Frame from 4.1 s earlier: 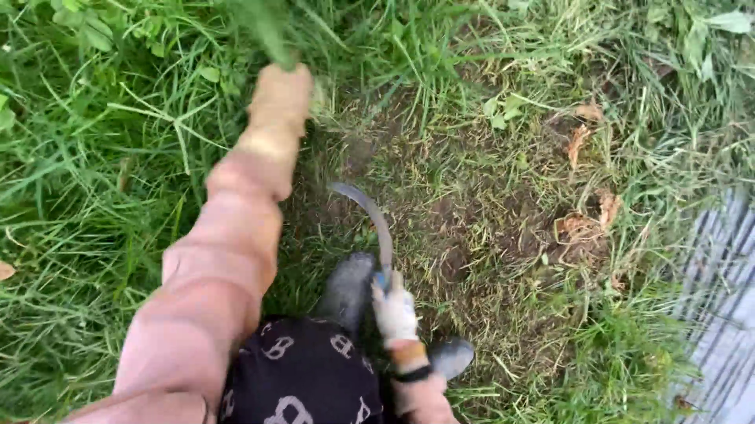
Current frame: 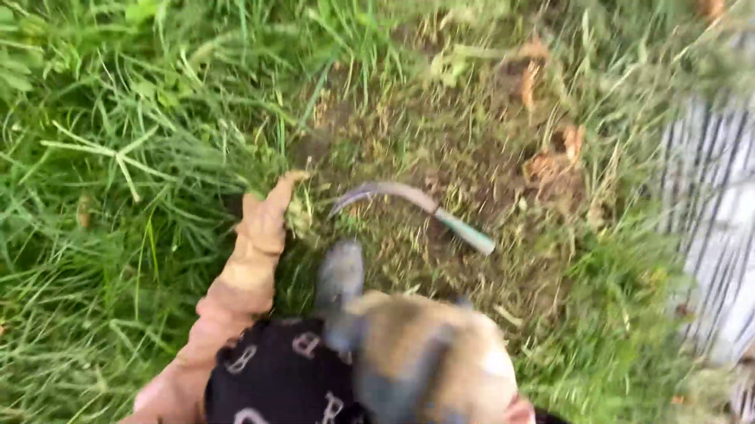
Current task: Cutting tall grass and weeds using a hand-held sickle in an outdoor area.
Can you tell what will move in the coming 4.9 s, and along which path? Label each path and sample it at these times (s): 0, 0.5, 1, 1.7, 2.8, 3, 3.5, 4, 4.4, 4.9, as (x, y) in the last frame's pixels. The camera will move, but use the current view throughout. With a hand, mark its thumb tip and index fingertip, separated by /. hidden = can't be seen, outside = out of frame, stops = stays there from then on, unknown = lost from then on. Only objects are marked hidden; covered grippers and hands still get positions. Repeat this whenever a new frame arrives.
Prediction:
curved sickle with green handle: (415, 197) (420, 198) (491, 139) (366, 152) (334, 153) (304, 167) (334, 193) (338, 157) (290, 157) (378, 173)
large bunch of long grass: (254, 183) (210, 210) (138, 260) (264, 59) (190, 194) (202, 158) (201, 100) (195, 239) (160, 159) (146, 187)
left hand: (275, 204)/(302, 176) (227, 206)/(250, 199) (175, 274)/(205, 253) (297, 75)/(275, 99) (251, 201)/(250, 224) (252, 162)/(240, 191) (235, 126)/(229, 145) (256, 222)/(253, 242) (207, 147)/(199, 182) (164, 174)/(186, 175)
right hand: (474, 311)/(453, 352) (442, 255)/(453, 228) (495, 208)/(517, 202) (367, 189)/(374, 194) (344, 197)/(350, 204) (311, 208)/(323, 203) (348, 231)/(349, 200) (354, 203)/(367, 203) (301, 199)/(318, 193) (400, 240)/(404, 230)

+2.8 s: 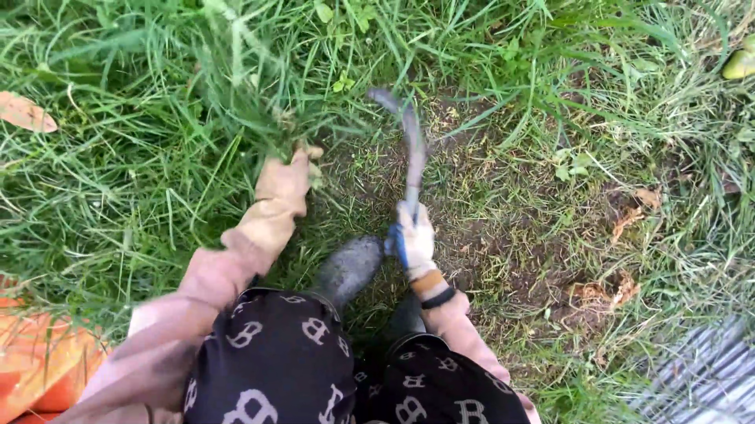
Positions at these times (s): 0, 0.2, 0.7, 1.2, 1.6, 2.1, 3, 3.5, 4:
curved sickle with green handle: (416, 159) (382, 153) (393, 191) (417, 165) (374, 136) (438, 198) (371, 125) (469, 168) (411, 136)
large bunch of long grass: (274, 112) (307, 89) (333, 38) (264, 158) (274, 67) (249, 85) (330, 32) (297, 105) (417, 33)
left hand: (321, 152)/(303, 169) (346, 121)/(315, 137) (345, 78)/(329, 90) (327, 180)/(306, 192) (322, 85)/(288, 107) (272, 85)/(288, 97) (351, 77)/(324, 72) (340, 118)/(344, 119) (398, 65)/(381, 65)
right hand: (403, 202)/(401, 210) (368, 193)/(377, 194) (387, 232)/(401, 205) (408, 212)/(416, 219) (363, 178)/(378, 182) (421, 268)/(428, 261) (357, 169)/(374, 162) (441, 218)/(446, 214) (388, 182)/(404, 172)

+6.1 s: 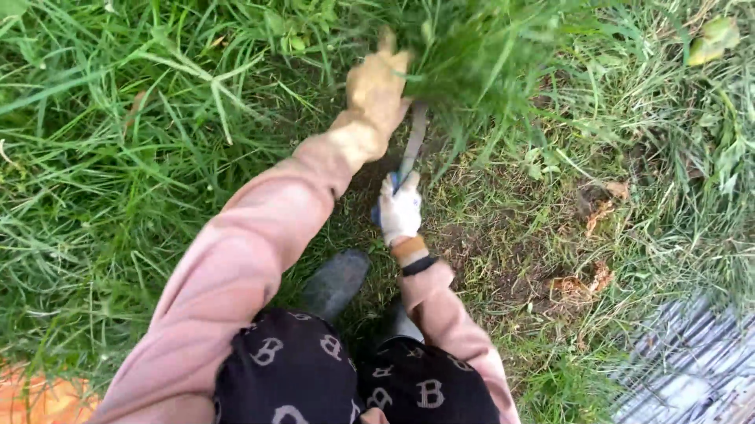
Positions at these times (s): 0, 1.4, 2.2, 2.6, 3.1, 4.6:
curved sickle with green handle: (415, 137) (456, 156) (505, 156) (470, 227) (522, 200) (517, 184)
large bunch of long grass: (446, 65) (495, 58) (515, 79) (528, 61) (349, 78) (381, 31)
left hand: (366, 115)/(393, 100) (458, 55)/(461, 37) (485, 117)/(475, 64) (501, 82)/(510, 45) (335, 65)/(349, 70) (422, 10)/(321, 10)
right hand: (391, 175)/(403, 176) (423, 196)/(435, 196) (472, 192)/(491, 183) (460, 266)/(466, 259) (480, 249)/(487, 254) (483, 230)/(474, 236)

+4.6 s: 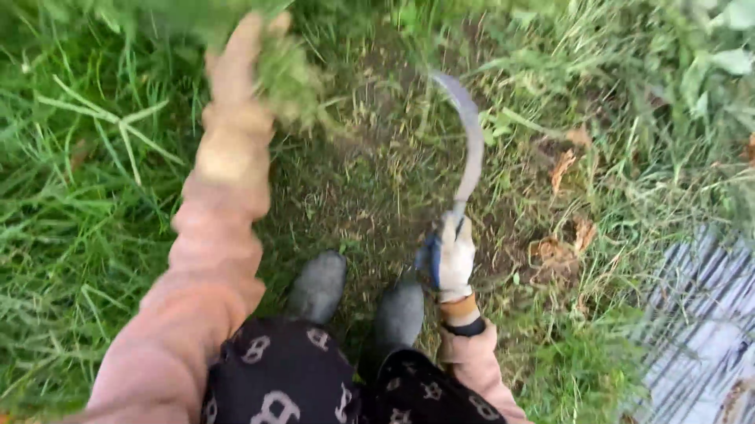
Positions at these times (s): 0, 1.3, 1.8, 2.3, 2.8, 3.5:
curved sickle with green handle: (473, 163) (494, 99) (439, 82) (423, 111) (665, 250) (715, 258)
large bunch of long grass: (260, 47) (352, 72) (419, 35) (368, 52) (300, 74) (666, 293)
left hand: (290, 18)/(225, 38) (364, 99)/(320, 88) (412, 47)/outside unknown
right hand: (447, 215)/(443, 222) (454, 157)/(461, 154) (411, 135)/(420, 134) (388, 176)/(407, 176) (568, 305)/(556, 309) (635, 323)/(601, 319)

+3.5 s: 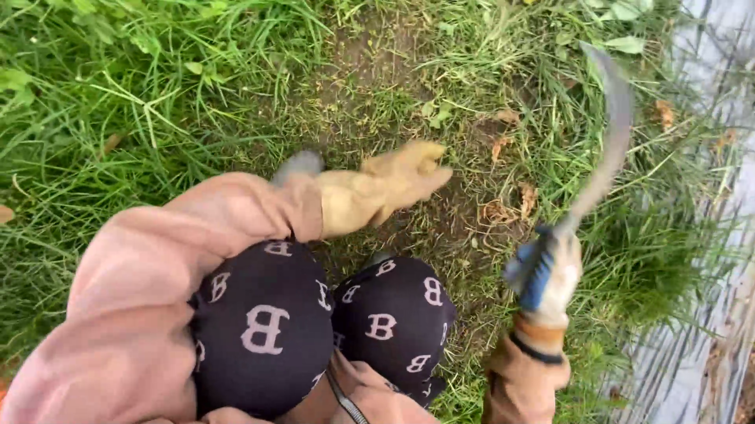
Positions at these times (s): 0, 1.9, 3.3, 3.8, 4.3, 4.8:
curved sickle with green handle: (609, 163) (391, 55) (422, 100) (405, 118) (404, 90) (490, 106)
left hand: (446, 171)/(432, 150) (338, 3)/outside outside outside (297, 19)/outside outside
right hand: (561, 230)/(538, 236) (371, 88)/(373, 98) (391, 136)/(399, 147) (370, 164)/(381, 177) (377, 125)/(386, 143) (447, 136)/(446, 151)

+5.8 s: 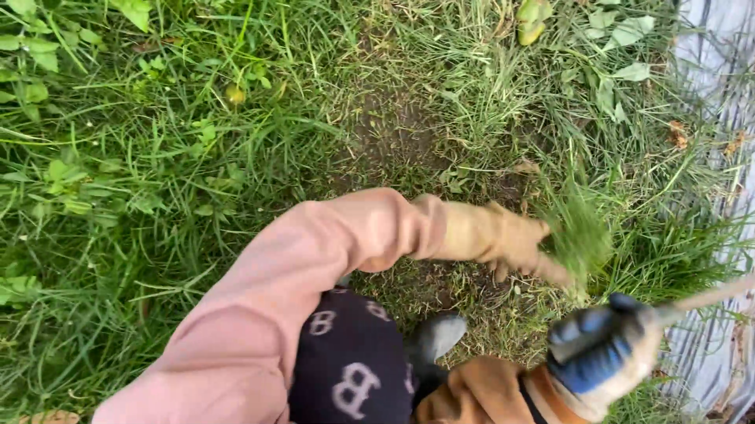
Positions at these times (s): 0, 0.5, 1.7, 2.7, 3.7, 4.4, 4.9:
curved sickle with green handle: (720, 292) (574, 70) (379, 131) (378, 99) (379, 95) (398, 135) (438, 164)
small tuft of thin grass: hidden hidden (290, 135) (295, 130) (238, 137) (331, 167) (256, 111)
left hand: (572, 268)/(539, 273) (291, 101)/(288, 91) (335, 103)/(315, 139) (303, 131)/(311, 147) (259, 114)/(261, 141) (367, 191)/(357, 201) (287, 142)/(271, 146)
right hand: (652, 307)/(604, 300) (567, 140)/(577, 154) (393, 165)/(406, 159) (389, 142)/(405, 137) (399, 138)/(406, 133) (414, 172)/(428, 163) (455, 192)/(470, 183)

